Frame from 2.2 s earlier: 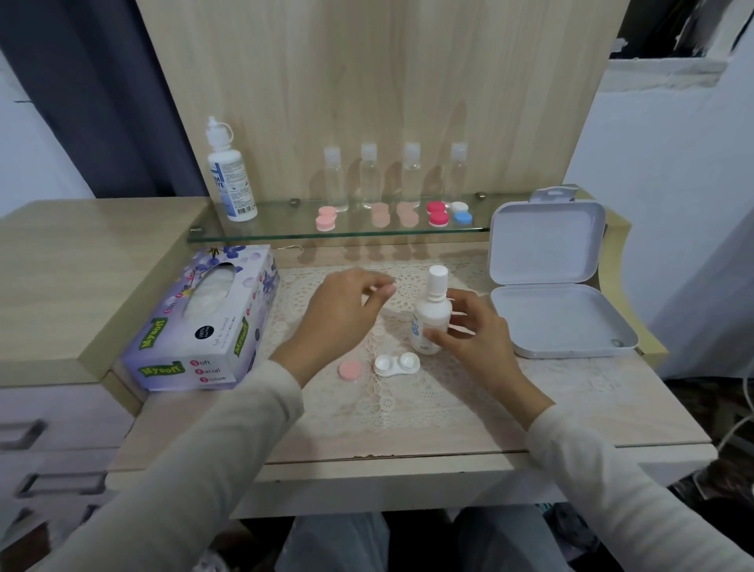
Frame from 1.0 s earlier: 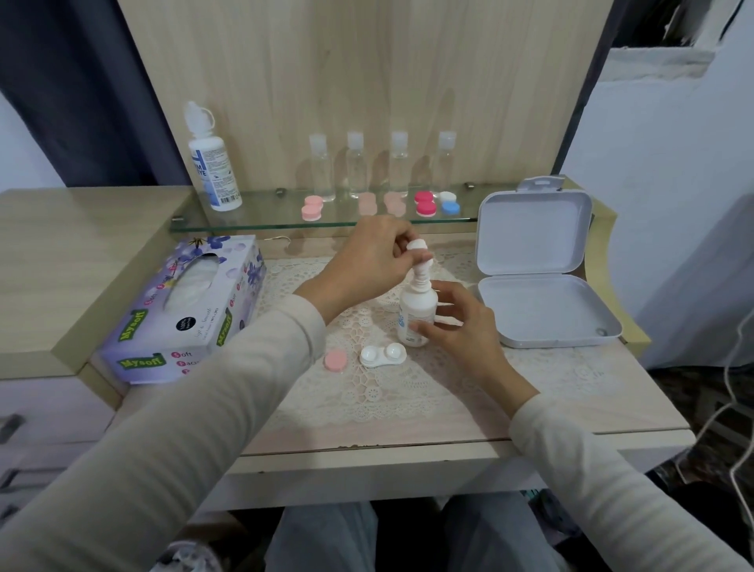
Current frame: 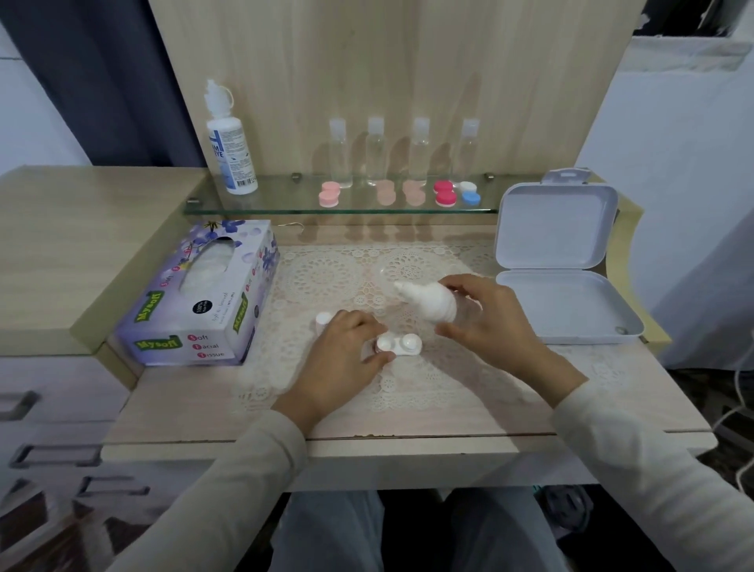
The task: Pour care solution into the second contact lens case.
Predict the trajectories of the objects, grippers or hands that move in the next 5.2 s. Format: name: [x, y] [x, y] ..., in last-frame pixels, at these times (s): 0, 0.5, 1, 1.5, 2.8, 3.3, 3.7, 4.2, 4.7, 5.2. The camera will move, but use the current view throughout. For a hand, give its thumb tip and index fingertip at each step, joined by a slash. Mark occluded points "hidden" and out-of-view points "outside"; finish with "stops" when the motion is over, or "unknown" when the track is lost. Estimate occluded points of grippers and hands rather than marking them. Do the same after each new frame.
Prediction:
small white solution bottle: [434, 302] [426, 321] [417, 315] [423, 313] [454, 313] [462, 308] [454, 318] stops
white bottle cap: [323, 321] [323, 321] [323, 321] [323, 321] [323, 321] [329, 317] [334, 314] [467, 260] [469, 271] [467, 273]
left hand: [394, 353]/[387, 331] [393, 354]/[388, 340] [392, 355]/[386, 340] [393, 357]/[387, 342] [392, 357]/[387, 342] [369, 318]/[370, 303] [341, 322]/[340, 303] [470, 273]/[479, 242] [482, 281]/[473, 259] [470, 277]/[479, 260]
right hand: [431, 327]/[434, 285] [445, 328]/[418, 295] [439, 311]/[406, 294] [438, 308]/[404, 286] [463, 320]/[438, 289] [447, 322]/[470, 278] [440, 333]/[463, 289] [442, 332]/[463, 300] stops

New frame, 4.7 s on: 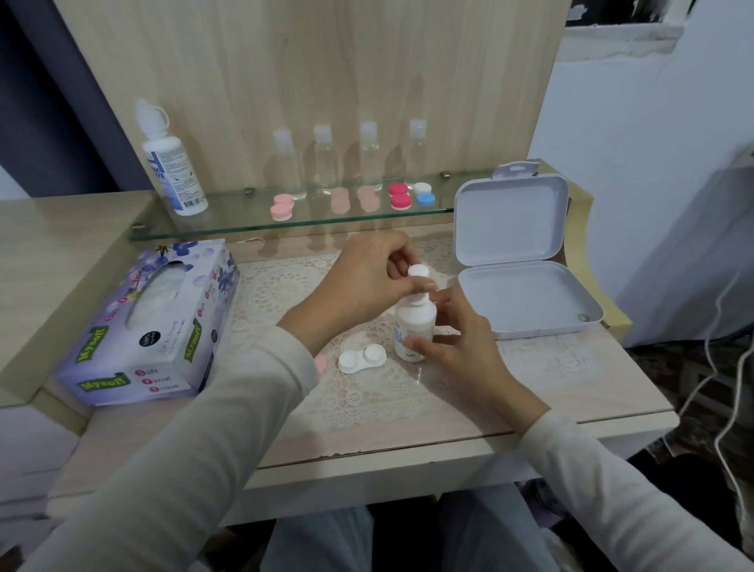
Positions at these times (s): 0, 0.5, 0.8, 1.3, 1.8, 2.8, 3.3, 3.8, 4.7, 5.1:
small white solution bottle: [413, 324] [414, 324] [420, 318] [436, 264] stops
white bottle cap: [418, 276] [418, 279] [425, 268] [444, 222] stops
pink lens case cap: [320, 363] [320, 363] [320, 363] [320, 363] [320, 363] [346, 360] stops
pink lens case cap: hidden hidden hidden [420, 321] [420, 321] [420, 321] [420, 321] [420, 321] [395, 338] [380, 355]
left hand: [435, 284]/[425, 263] [423, 281]/[431, 263] [380, 291]/[388, 274] [302, 347]/[308, 331] [303, 341]/[314, 336] [363, 368]/[353, 347] [362, 370]/[361, 340] [362, 366]/[357, 350] [362, 370]/[362, 343] [362, 369]/[363, 346]
right hand: [402, 340]/[421, 305] [403, 340]/[419, 304] [405, 331]/[428, 292] [419, 272]/[446, 240] [427, 283]/[448, 253] [370, 366]/[363, 350] [369, 364]/[364, 350] [368, 363]/[364, 351] [397, 335]/[381, 325] [381, 357]/[362, 354]

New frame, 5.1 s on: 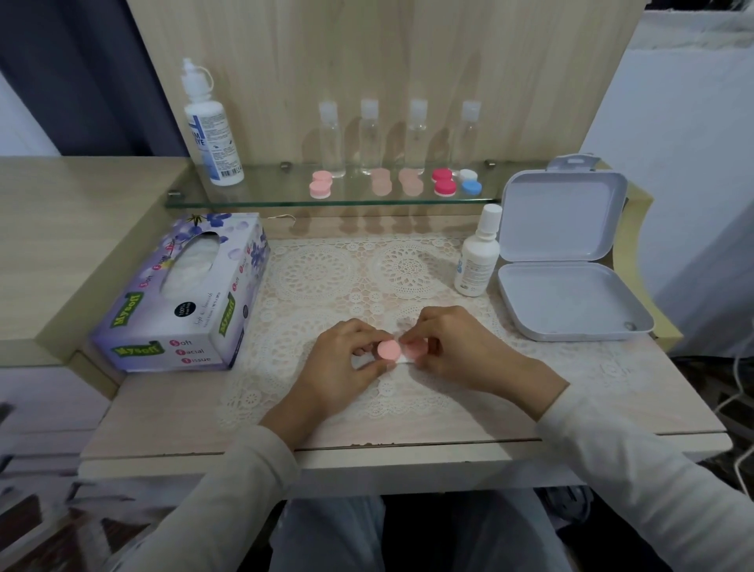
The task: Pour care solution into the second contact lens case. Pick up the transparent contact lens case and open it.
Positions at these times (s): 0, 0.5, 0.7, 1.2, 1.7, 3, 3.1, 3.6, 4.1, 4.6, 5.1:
white contact lens case base: [402, 355] [402, 356] [401, 356] [401, 357] [401, 356] [353, 176] [355, 176] [352, 181] stops
pink lens case cap: [389, 349] [389, 350] [388, 351] [388, 351] [388, 351] [352, 177] [353, 177] [351, 181] stops
pink lens case cap: [415, 347] [414, 349] [414, 348] [414, 350] [413, 345] [356, 166] [358, 165] [355, 172] stops
transparent contact lens case base: [382, 184] [382, 184] [382, 184] [382, 184] [382, 184] [382, 184] [382, 184] [382, 184] [383, 183] [380, 191] [405, 340]
translucent pale pink lens cap: [382, 186] [382, 186] [382, 186] [382, 186] [382, 186] [382, 186] [382, 186] [382, 186] [384, 187] [387, 259] [392, 343]
translucent pale pink lens cap: [381, 175] [381, 175] [381, 175] [381, 175] [381, 175] [381, 175] [381, 175] [381, 175] [382, 174] [398, 248] [417, 334]
left hand: [395, 359]/[398, 335] [396, 359]/[398, 336] [396, 359]/[397, 336] [393, 362]/[396, 338] [397, 360]/[403, 337] [361, 178]/[346, 173] [363, 176]/[348, 174] [362, 183]/[345, 179] [391, 177]/[383, 160] [390, 192]/[388, 180] [397, 350]/[411, 338]
right hand: [416, 349]/[395, 344] [415, 349]/[406, 346] [412, 356]/[413, 345] [411, 354]/[411, 341] [413, 353]/[407, 345] [429, 354]/[438, 329] [430, 352]/[438, 330] [430, 351]/[437, 327] [431, 351]/[437, 328] [431, 350]/[436, 329] [431, 353]/[436, 319]

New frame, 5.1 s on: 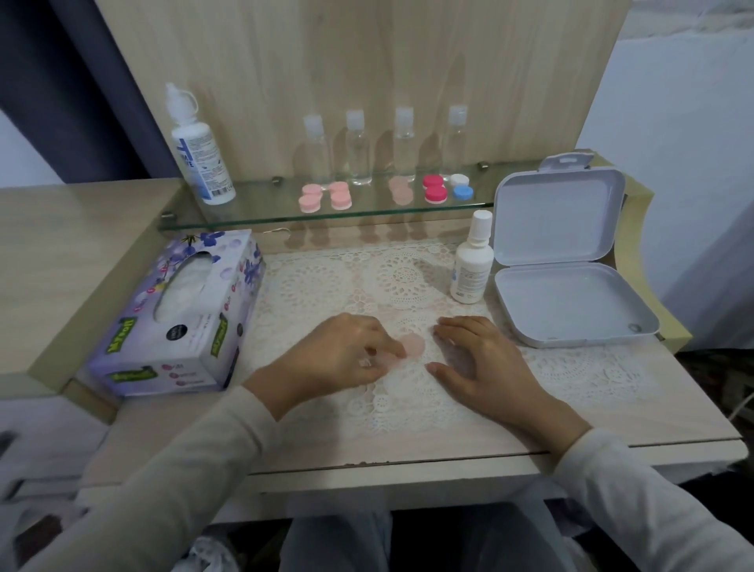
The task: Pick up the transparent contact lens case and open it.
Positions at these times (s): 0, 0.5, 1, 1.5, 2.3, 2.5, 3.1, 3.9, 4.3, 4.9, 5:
transparent contact lens case base: [399, 353] [398, 358] [401, 368] [402, 371] [400, 370] [399, 370] [400, 371] [395, 371] stops
translucent pale pink lens cap: [386, 356] [384, 358] [388, 369] [389, 371] [385, 370] [385, 371] [370, 357] [351, 384] stops
translucent pale pink lens cap: [412, 346] [412, 352] [412, 364] stops
left hand: [391, 363]/[406, 351] [394, 366]/[395, 331] [378, 373]/[395, 356] [382, 373]/[395, 364] [393, 374]/[397, 347] [397, 377]/[395, 352] [398, 365]/[382, 347] [394, 380]/[389, 354] stops
right hand: [426, 365]/[432, 328] [412, 365]/[410, 319] [410, 375]/[402, 355] [409, 378]/[403, 361] [408, 379]/[405, 359] [407, 379]/[404, 360] [408, 379]/[404, 360] [395, 377]/[399, 354] [392, 373]/[412, 356] [403, 367]/[409, 356] [408, 359]/[402, 358]

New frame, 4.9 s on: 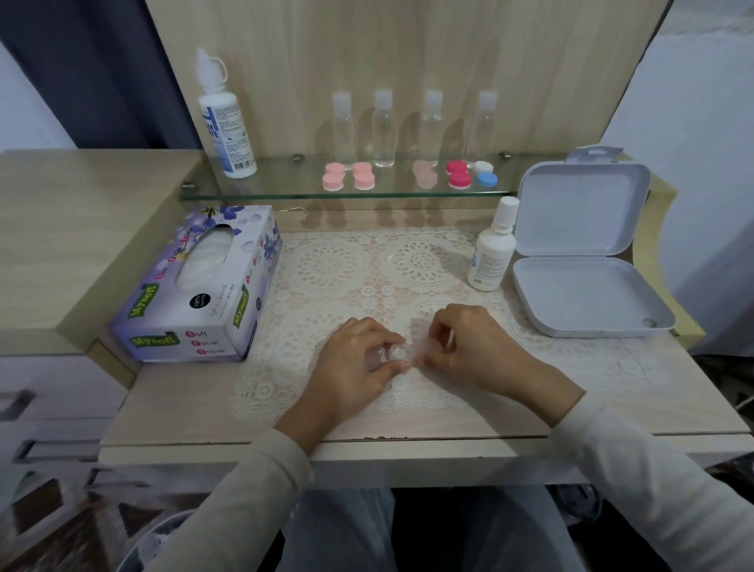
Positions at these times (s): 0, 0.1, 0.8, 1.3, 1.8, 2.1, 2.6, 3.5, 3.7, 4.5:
transparent contact lens case base: [408, 353] [406, 352] [405, 353] [409, 353] [411, 353] [412, 352] [432, 342] [618, 271] [612, 271] [613, 281]
translucent pale pink lens cap: [428, 349] [428, 348] [426, 348] [442, 329] [454, 348] hidden hidden hidden hidden hidden
left hand: [411, 361]/[406, 338] [410, 362]/[405, 339] [411, 362]/[405, 339] [409, 362]/[406, 339] [409, 362]/[406, 339] [410, 363]/[406, 338] [423, 364]/[406, 333] [489, 364]/[483, 335] stops
right hand: [421, 348]/[426, 338] [426, 341]/[419, 340] [418, 344]/[426, 338] [440, 339]/[425, 316] [439, 356]/[440, 333] [420, 362]/[421, 334] [438, 350]/[444, 333] [620, 282]/[610, 260] [619, 277]/[603, 256] [621, 289]/[604, 268]

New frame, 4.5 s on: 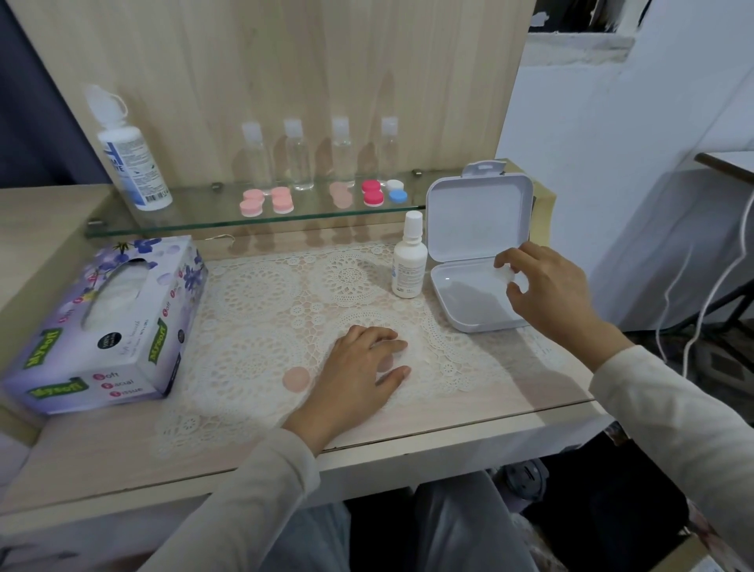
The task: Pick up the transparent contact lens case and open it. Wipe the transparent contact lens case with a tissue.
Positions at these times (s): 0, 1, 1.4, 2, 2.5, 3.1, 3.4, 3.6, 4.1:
transparent contact lens case base: [509, 277] [340, 353] [327, 361] stops
white tissue: [117, 295] [117, 295] [117, 295] [117, 295] [119, 284] [119, 285] [108, 293] [100, 271] [228, 304]
left hand: [412, 361]/[409, 336] [270, 365]/[267, 350] [262, 354]/[260, 335] [109, 290]/[119, 280] [104, 294]/[118, 305] [108, 290]/[121, 301] [94, 266]/[98, 267] [86, 227]/[98, 226] [224, 281]/[236, 278]
right hand: [518, 283]/[501, 266] [349, 350]/[346, 333] [331, 371]/[339, 332] [327, 375]/[342, 337] [327, 375]/[340, 335] [326, 376]/[341, 333] [328, 373]/[341, 335] [334, 355]/[340, 331] [346, 303]/[336, 299]

